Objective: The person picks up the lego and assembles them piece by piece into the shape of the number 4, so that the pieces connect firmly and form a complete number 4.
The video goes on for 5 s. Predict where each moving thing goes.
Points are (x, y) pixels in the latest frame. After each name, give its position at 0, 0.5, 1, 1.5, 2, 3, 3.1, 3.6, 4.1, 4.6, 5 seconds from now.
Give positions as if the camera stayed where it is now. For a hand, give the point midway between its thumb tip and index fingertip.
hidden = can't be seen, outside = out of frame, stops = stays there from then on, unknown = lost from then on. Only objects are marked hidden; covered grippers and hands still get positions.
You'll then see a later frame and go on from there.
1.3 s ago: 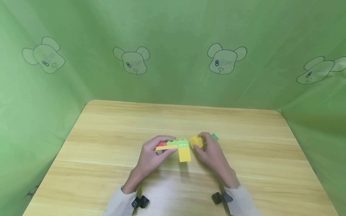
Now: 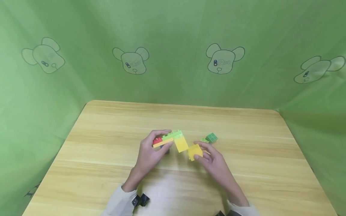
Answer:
red, lime and yellow lego assembly: (171, 138) (171, 138) (172, 138) (173, 140) (173, 141) (173, 141) (173, 142) (174, 142) (178, 149) (182, 155) (182, 156)
tall yellow lego brick: (195, 152) (191, 155) (190, 157) (190, 157) (191, 156) (191, 157) (191, 157) (190, 156) (189, 168) (190, 176) (189, 177)
left hand: (179, 138) (178, 138) (179, 137) (182, 139) (184, 140) (184, 140) (184, 141) (185, 141) (188, 147) (188, 154) (187, 154)
right hand: (202, 148) (199, 151) (199, 155) (197, 151) (198, 151) (197, 151) (197, 151) (197, 151) (194, 151) (195, 153) (194, 155)

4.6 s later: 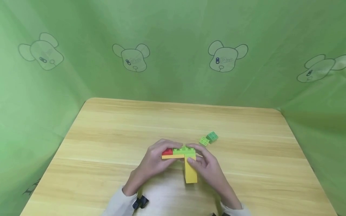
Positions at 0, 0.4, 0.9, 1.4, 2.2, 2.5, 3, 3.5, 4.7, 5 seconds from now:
red, lime and yellow lego assembly: (183, 154) (182, 155) (183, 153) (184, 150) (176, 146) (174, 145) (173, 144) (173, 144) (175, 144) (176, 144)
tall yellow lego brick: (191, 175) (189, 177) (190, 175) (188, 173) (181, 169) (179, 167) (177, 167) (176, 167) (178, 167) (179, 167)
tall dark green lego brick: (212, 137) (212, 137) (212, 137) (212, 137) (212, 137) (212, 137) (212, 137) (212, 137) (208, 132) (204, 132)
left hand: (189, 153) (187, 153) (183, 151) (190, 149) (184, 146) (182, 145) (181, 144) (181, 144) (183, 143) (184, 143)
right hand: (196, 152) (195, 154) (197, 153) (197, 150) (208, 142) (215, 136) (222, 136) (219, 135) (219, 130) (217, 129)

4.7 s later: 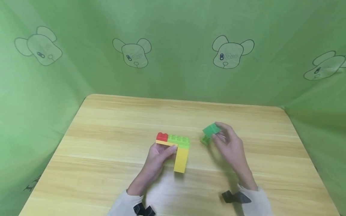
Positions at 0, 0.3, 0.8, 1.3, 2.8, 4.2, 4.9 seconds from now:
tall dark green lego brick: (211, 131) (207, 131) (201, 134) (192, 137) stops
left hand: (185, 142) (186, 142) (187, 143) (186, 144) (188, 147) stops
right hand: (222, 129) (220, 128) (214, 130) (205, 134) (198, 139) (197, 143) (198, 140)

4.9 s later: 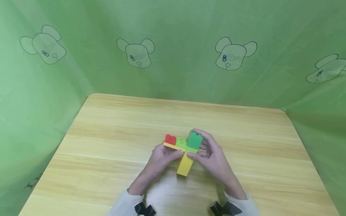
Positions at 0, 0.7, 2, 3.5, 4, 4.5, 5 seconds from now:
red, lime and yellow lego assembly: (184, 147) (191, 142) (191, 143) (185, 150) stops
tall yellow lego brick: (183, 169) (189, 165) (189, 167) (189, 175) (192, 178) (194, 180) (193, 177)
tall dark green lego brick: (195, 140) (203, 136) (203, 137) (195, 142) stops
tall blue lego brick: hidden (168, 145) (168, 145) (169, 136) (172, 140) (171, 142) (172, 139)
left hand: (191, 145) (176, 139) (177, 144) (177, 133) (184, 144) (183, 146) (184, 141)
right hand: (200, 141) (208, 138) (207, 139) (201, 142) stops

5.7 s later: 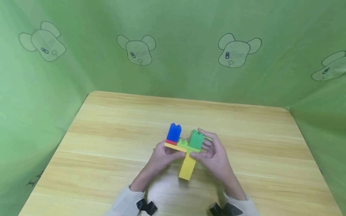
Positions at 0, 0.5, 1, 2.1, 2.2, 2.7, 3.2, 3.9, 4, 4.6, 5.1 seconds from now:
red, lime and yellow lego assembly: (185, 148) (182, 146) (174, 139) stops
tall yellow lego brick: (185, 172) (184, 169) (177, 162) stops
tall dark green lego brick: (196, 139) (193, 138) (183, 130) stops
tall blue lego brick: (174, 133) (171, 132) (161, 126) stops
small lime green lego brick: hidden hidden (208, 139) (208, 139) (208, 139) (208, 140) (210, 141) (208, 138) (208, 137) (208, 132) (206, 129)
left hand: (194, 145) (191, 144) (183, 137) stops
right hand: (203, 142) (203, 139) (214, 134) (216, 135) (215, 136) (214, 139) (216, 140) (216, 136) (216, 136) (217, 130) (216, 129)

